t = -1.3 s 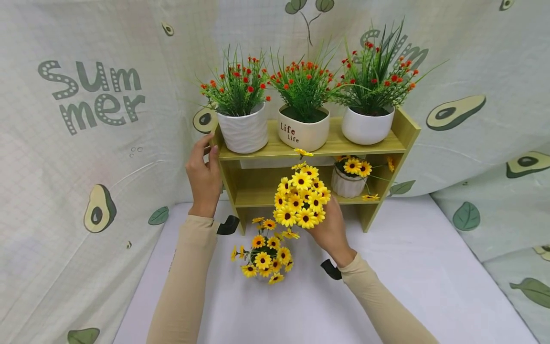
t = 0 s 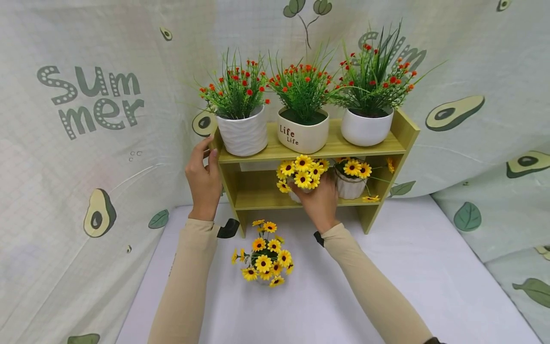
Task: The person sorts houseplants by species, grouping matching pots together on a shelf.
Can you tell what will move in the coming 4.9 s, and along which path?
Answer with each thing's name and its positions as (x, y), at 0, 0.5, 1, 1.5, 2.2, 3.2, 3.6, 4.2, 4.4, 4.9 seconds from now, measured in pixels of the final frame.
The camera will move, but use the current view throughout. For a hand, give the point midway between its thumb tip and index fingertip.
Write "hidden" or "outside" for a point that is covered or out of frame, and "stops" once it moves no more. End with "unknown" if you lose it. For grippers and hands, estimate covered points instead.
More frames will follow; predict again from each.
small white pot of orange-yellow sunflowers: (266, 258) (266, 258) (266, 258) (266, 258) (266, 258) (276, 254) (269, 217) (257, 189) (256, 187) (254, 182)
right hand: (305, 173) (308, 184) (303, 245) (278, 266) (271, 262) (280, 251) (274, 215) (266, 196) (264, 193) (253, 185)

